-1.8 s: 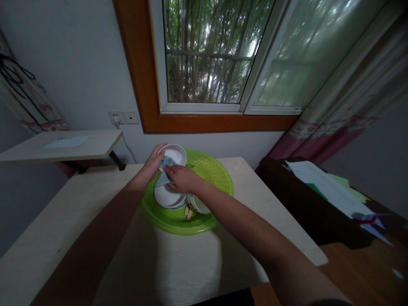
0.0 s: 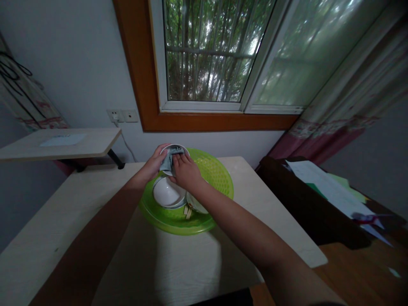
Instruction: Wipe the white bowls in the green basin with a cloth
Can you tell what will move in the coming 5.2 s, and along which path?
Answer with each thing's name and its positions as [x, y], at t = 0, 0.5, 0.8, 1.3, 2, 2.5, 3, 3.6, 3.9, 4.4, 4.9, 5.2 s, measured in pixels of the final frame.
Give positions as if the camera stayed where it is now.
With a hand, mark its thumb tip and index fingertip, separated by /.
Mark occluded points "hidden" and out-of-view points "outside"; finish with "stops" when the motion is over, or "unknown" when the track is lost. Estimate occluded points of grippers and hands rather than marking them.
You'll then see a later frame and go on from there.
left hand: [168, 150]/[170, 145] [167, 150]/[169, 145] [169, 152]/[172, 147] [166, 150]/[168, 144] [166, 149]/[168, 144] [165, 149]/[167, 144] [164, 148]/[165, 144] [164, 148]/[165, 145] [163, 147]/[165, 146] [164, 149]/[166, 147] [161, 147]/[162, 148] [161, 146]/[161, 147]
right hand: [170, 176]/[173, 157] [168, 183]/[171, 173] [166, 183]/[168, 168] [175, 172]/[177, 162] [167, 184]/[164, 170] [172, 176]/[172, 168] [173, 174]/[168, 161] [174, 172]/[170, 167] [171, 171]/[169, 167] [175, 171]/[176, 171] [176, 172]/[174, 167] [169, 172]/[168, 163]

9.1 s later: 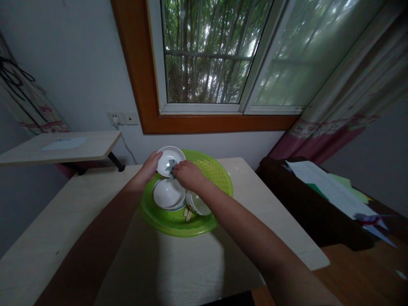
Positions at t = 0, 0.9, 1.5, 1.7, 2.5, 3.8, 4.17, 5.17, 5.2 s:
right hand: [176, 176]/[175, 175] [172, 181]/[176, 173] [164, 184]/[165, 173] [174, 177]/[176, 172] [175, 173]/[174, 173] [178, 170]/[176, 168] [174, 180]/[168, 171] [173, 172]/[173, 171] [172, 172]/[172, 171]

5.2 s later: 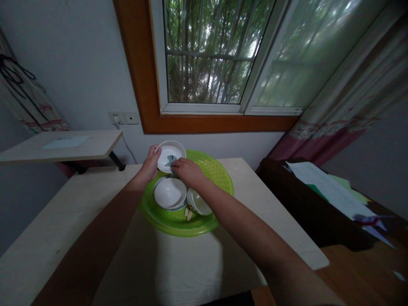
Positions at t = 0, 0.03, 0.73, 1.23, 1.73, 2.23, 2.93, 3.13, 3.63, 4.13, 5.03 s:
right hand: [174, 171]/[174, 170] [173, 172]/[172, 171] [178, 171]/[178, 170] [173, 175]/[172, 173] [178, 171]/[178, 171] [178, 174]/[178, 173] [168, 177]/[175, 173] [168, 179]/[175, 172] [163, 184]/[162, 171] [178, 173]/[177, 169] [180, 170]/[179, 170]

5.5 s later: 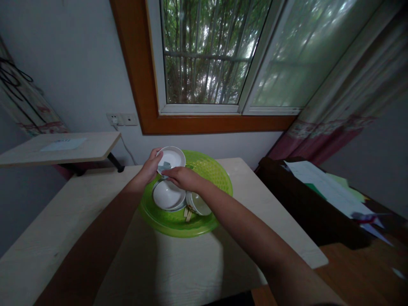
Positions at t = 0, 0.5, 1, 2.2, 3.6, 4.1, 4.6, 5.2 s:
white bowl: [171, 161] [170, 161] [172, 161] [173, 162] hidden [170, 159] [168, 166] [171, 172]
gray-blue cloth: [165, 167] [175, 163] [167, 169] [169, 175] [172, 171] [173, 167] [176, 165] [179, 175]
right hand: [169, 179]/[162, 175] [179, 172]/[179, 172] [170, 179]/[165, 176] [172, 182]/[177, 177] [176, 175]/[175, 175] [176, 174]/[175, 173] [181, 173]/[180, 173] [184, 181]/[183, 180]

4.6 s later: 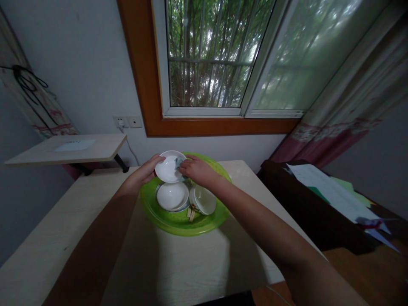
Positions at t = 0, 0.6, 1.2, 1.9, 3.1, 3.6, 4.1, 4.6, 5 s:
gray-blue cloth: [178, 167] [182, 175] [166, 178] [175, 171] [167, 183] [171, 183] [181, 170] [189, 162] [168, 172]
right hand: [184, 174]/[183, 174] [187, 182]/[185, 181] [169, 184]/[164, 177] [182, 167]/[178, 163] [171, 183]/[168, 179] [174, 177]/[173, 177] [188, 164]/[187, 164] [193, 155]/[192, 154] [169, 183]/[166, 178]

